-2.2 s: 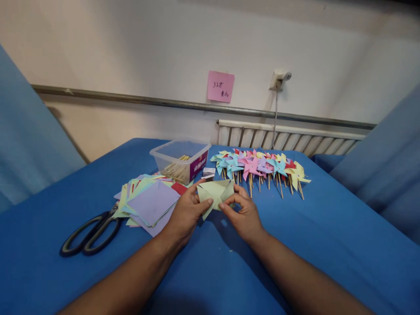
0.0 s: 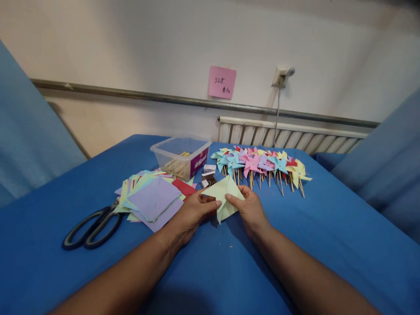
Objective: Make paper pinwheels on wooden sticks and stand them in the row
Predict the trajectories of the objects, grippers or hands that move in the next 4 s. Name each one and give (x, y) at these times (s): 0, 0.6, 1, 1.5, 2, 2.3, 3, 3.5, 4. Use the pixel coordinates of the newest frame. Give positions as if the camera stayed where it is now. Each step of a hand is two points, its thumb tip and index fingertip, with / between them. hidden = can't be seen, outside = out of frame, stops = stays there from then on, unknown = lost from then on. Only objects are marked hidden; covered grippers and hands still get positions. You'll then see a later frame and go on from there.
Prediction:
light green paper pinwheel: (222, 197) (213, 197) (212, 196) (214, 197) (213, 200) (215, 201) (215, 202) (219, 218) (226, 199)
left hand: (224, 202)/(220, 188) (213, 196)/(216, 190) (211, 194)/(214, 189) (217, 198)/(217, 191) (221, 203)/(212, 190) (222, 203)/(213, 191) (221, 205)/(214, 192) (222, 219)/(221, 203) (224, 201)/(221, 193)
right hand: (225, 195)/(231, 190) (223, 210)/(220, 188) (223, 216)/(211, 205) (220, 205)/(221, 208) (220, 204)/(224, 210) (221, 205)/(225, 210) (219, 206)/(226, 209) (218, 215)/(222, 202) (226, 194)/(230, 189)

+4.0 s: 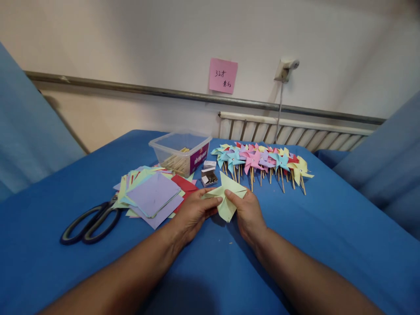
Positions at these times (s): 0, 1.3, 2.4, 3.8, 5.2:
light green paper pinwheel: (226, 196) (216, 191) (215, 191) (220, 196) (224, 194)
left hand: (224, 198)/(221, 189) (217, 194)/(215, 188) (215, 194)/(211, 192) (223, 200)/(214, 190) (226, 198)/(226, 191)
right hand: (225, 190)/(230, 185) (224, 197)/(224, 200) (219, 200)/(218, 202) (224, 199)/(227, 205) (225, 190)/(232, 188)

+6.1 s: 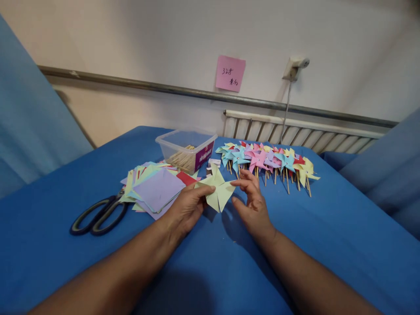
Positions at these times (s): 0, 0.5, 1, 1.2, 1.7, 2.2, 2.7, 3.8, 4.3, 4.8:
light green paper pinwheel: (217, 189) (219, 188) (221, 190) (223, 191) (224, 192) (224, 193) (225, 193) (225, 194) (226, 196) (223, 203)
left hand: (218, 188)/(218, 184) (220, 189)/(217, 182) (223, 192)/(216, 185) (226, 194)/(217, 186) (228, 196)/(219, 189) (228, 196)/(220, 189) (228, 197)/(220, 190) (227, 197)/(219, 189) (228, 200)/(223, 194) (225, 204)/(220, 203)
right hand: (234, 198)/(233, 185) (225, 202)/(225, 200) (227, 199)/(229, 203) (228, 198)/(230, 202) (227, 197)/(230, 203) (225, 197)/(230, 204) (227, 197)/(233, 205) (228, 195)/(232, 187) (227, 199)/(231, 190) (226, 200)/(229, 189)

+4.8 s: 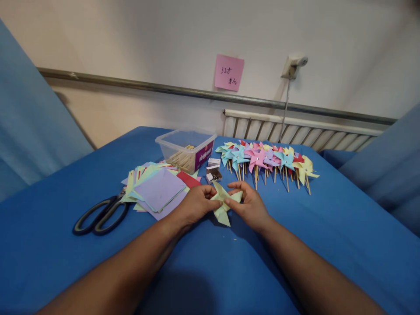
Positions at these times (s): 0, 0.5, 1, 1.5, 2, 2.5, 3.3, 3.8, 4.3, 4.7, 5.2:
light green paper pinwheel: (223, 202) (194, 172) (191, 171) (194, 173) (195, 173) (194, 173) (203, 177) (205, 178) (206, 180) (207, 180) (214, 185)
small metal pin: hidden hidden hidden hidden hidden hidden hidden (229, 196) (226, 194) (224, 193) (220, 190)
left hand: (224, 203)/(219, 202) (197, 175)/(189, 173) (193, 173)/(188, 172) (195, 175)/(189, 175) (196, 175)/(191, 174) (195, 175)/(191, 173) (205, 179)/(197, 178) (207, 180)/(198, 180) (208, 181)/(202, 182) (208, 182)/(202, 182) (214, 187)/(207, 186)
right hand: (226, 200)/(229, 188) (229, 190)/(228, 189) (215, 178)/(216, 176) (213, 179)/(215, 178) (211, 176)/(213, 176) (216, 169)/(217, 169) (225, 197)/(225, 199) (234, 201)/(231, 200) (229, 198)/(230, 202) (231, 198)/(230, 202) (226, 193)/(220, 192)

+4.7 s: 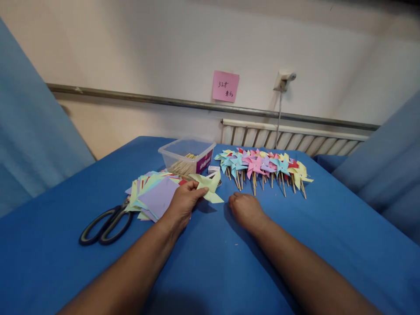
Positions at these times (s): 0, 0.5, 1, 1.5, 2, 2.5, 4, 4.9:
light green paper pinwheel: (209, 187) (216, 192) (219, 195) (219, 195) (220, 195) (220, 195) (221, 194) (222, 198)
left hand: (210, 188)/(205, 189) (217, 193)/(210, 193) (222, 197)/(215, 198) (223, 197)/(217, 198) (223, 197)/(216, 198) (222, 197)/(216, 197) (222, 196)/(217, 198) (221, 202)/(223, 199)
right hand: (232, 204)/(231, 208) (228, 199)/(222, 199) (226, 199)/(223, 199) (228, 199)/(224, 199) (228, 199)/(224, 199) (228, 200)/(224, 200) (227, 200)/(225, 202) (226, 200)/(224, 196)

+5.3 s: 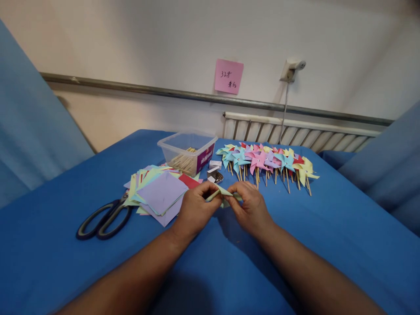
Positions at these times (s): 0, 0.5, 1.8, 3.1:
light green paper pinwheel: (222, 194) (222, 194) (224, 194) (222, 183)
left hand: (221, 197)/(223, 196) (223, 197)/(223, 197) (224, 195)/(221, 193) (229, 196)/(226, 187)
right hand: (228, 196)/(226, 197) (228, 196)/(225, 195) (227, 193)/(228, 194) (236, 191)/(229, 186)

